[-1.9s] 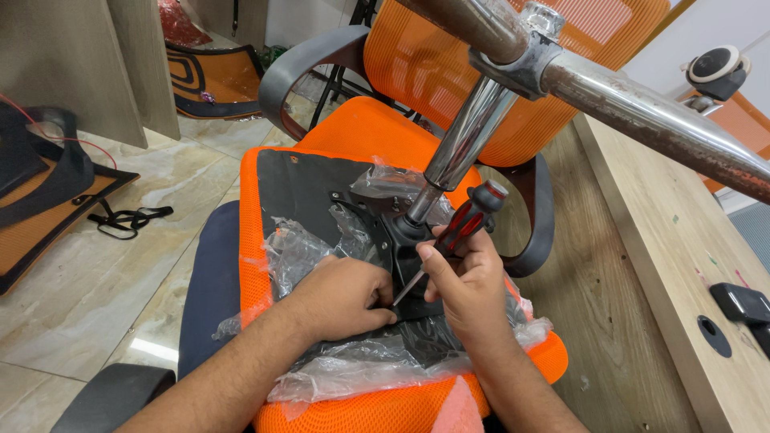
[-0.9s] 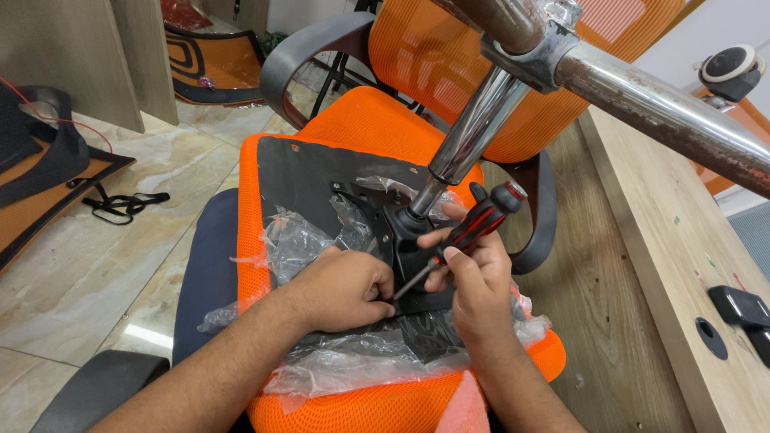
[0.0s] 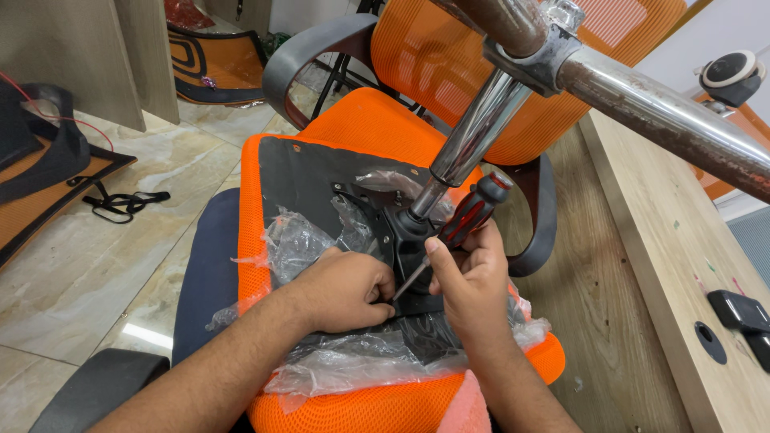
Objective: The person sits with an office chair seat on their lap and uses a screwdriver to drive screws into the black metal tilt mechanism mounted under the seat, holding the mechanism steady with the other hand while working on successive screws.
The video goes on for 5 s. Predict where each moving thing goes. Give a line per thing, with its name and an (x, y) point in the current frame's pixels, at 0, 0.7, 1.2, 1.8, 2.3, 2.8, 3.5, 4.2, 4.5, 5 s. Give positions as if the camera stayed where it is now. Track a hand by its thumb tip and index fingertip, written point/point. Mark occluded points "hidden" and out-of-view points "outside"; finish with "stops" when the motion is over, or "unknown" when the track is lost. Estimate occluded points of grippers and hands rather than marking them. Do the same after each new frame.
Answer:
red and black screwdriver: (455, 231) (463, 240) (445, 229) (449, 231) (449, 236) (453, 235) (459, 240) (461, 245) (464, 245) (451, 243)
right hand: (432, 243)/(450, 216) (450, 237)/(466, 202) (435, 205)/(458, 171) (445, 199)/(465, 184) (459, 204)/(454, 179) (459, 204)/(480, 196) (477, 219)/(477, 202) (466, 211)/(489, 224) (475, 219)/(464, 201) (468, 211)/(475, 198)

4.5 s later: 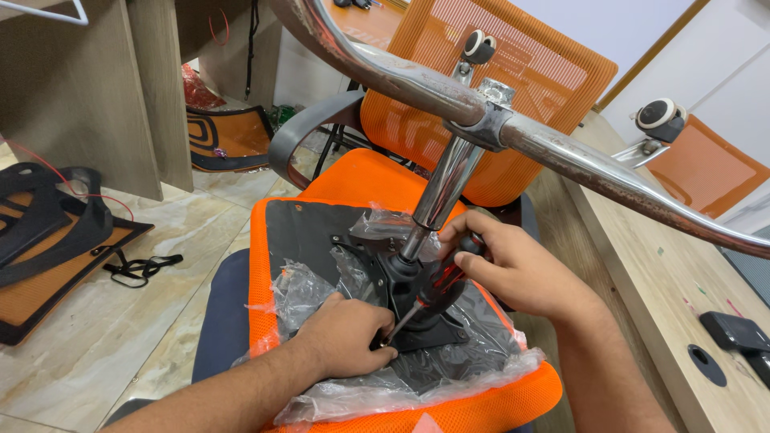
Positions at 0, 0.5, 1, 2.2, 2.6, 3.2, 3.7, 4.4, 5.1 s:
right hand: (449, 257)/(440, 243) (446, 251)/(452, 239) (457, 248)/(484, 262) (443, 257)/(481, 274) (446, 265)/(435, 245) (446, 246)/(439, 224) (432, 251)/(461, 233) (433, 268)/(470, 239) (413, 289)/(434, 256)

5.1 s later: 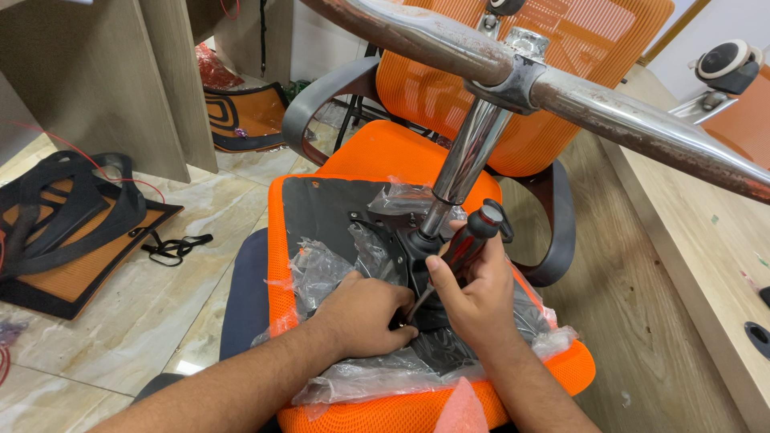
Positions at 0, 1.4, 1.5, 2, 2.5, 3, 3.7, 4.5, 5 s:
red and black screwdriver: (458, 253) (454, 253) (449, 253) (443, 248) (446, 248) (449, 252) (449, 250) (446, 252) (458, 258)
right hand: (434, 264)/(456, 229) (427, 270)/(439, 233) (437, 277)/(439, 231) (430, 274)/(435, 234) (419, 270)/(430, 247) (417, 270)/(438, 241) (420, 268)/(430, 243) (427, 271)/(430, 251) (442, 284)/(432, 243)

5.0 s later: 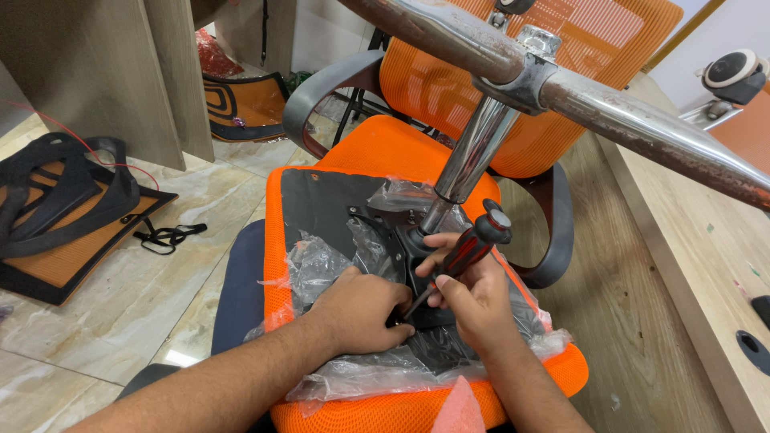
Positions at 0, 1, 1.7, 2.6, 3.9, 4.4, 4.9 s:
red and black screwdriver: (460, 257) (442, 244) (442, 242) (459, 256) (459, 254) (456, 250) (448, 251)
right hand: (443, 283)/(433, 242) (426, 268)/(427, 247) (430, 269)/(435, 240) (421, 264)/(448, 250) (439, 266)/(440, 241) (426, 262)/(447, 248) (427, 268)/(439, 239)

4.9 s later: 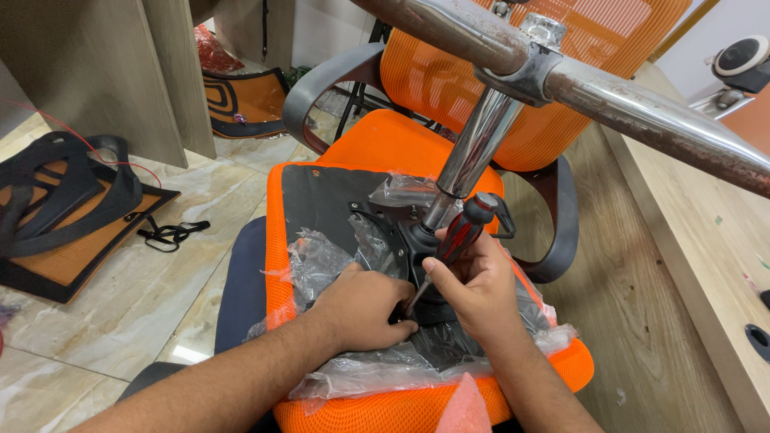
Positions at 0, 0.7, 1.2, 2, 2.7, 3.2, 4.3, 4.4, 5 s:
right hand: (430, 265)/(441, 235) (430, 265)/(440, 244) (428, 266)/(437, 245) (438, 270)/(439, 238) (447, 273)/(451, 236) (431, 266)/(446, 250) (430, 268)/(440, 247) (432, 266)/(455, 249) (430, 264)/(447, 235)

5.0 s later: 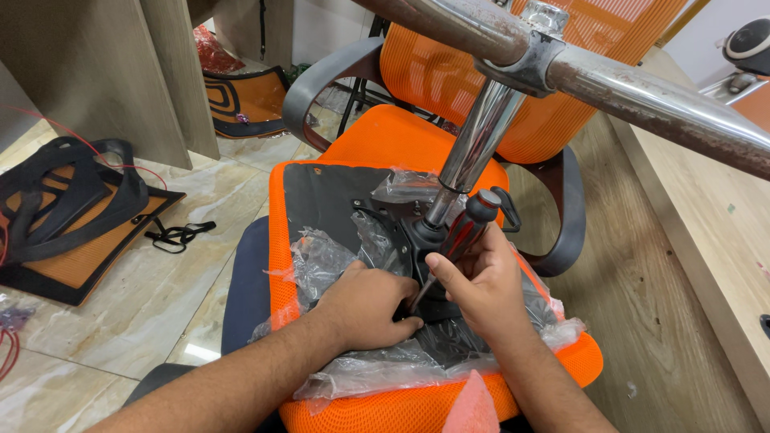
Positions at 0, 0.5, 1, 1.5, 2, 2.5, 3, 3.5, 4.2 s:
red and black screwdriver: (455, 242) (453, 242) (451, 237) (459, 238) (457, 233) (466, 238) (470, 240) (478, 242) (471, 239)
left hand: (414, 330)/(404, 312) (414, 329)/(404, 313) (414, 328)/(402, 312) (411, 316)/(407, 313) (417, 319)/(399, 312) (427, 291)/(434, 287) (433, 297)/(428, 292) (432, 299)/(425, 296) (433, 301)/(413, 291)
right hand: (431, 259)/(448, 229) (428, 264)/(445, 229) (432, 261)/(455, 214) (441, 259)/(467, 210) (442, 255)/(472, 207) (445, 255)/(467, 215) (441, 258)/(453, 240) (441, 259)/(457, 237) (444, 257)/(465, 225)

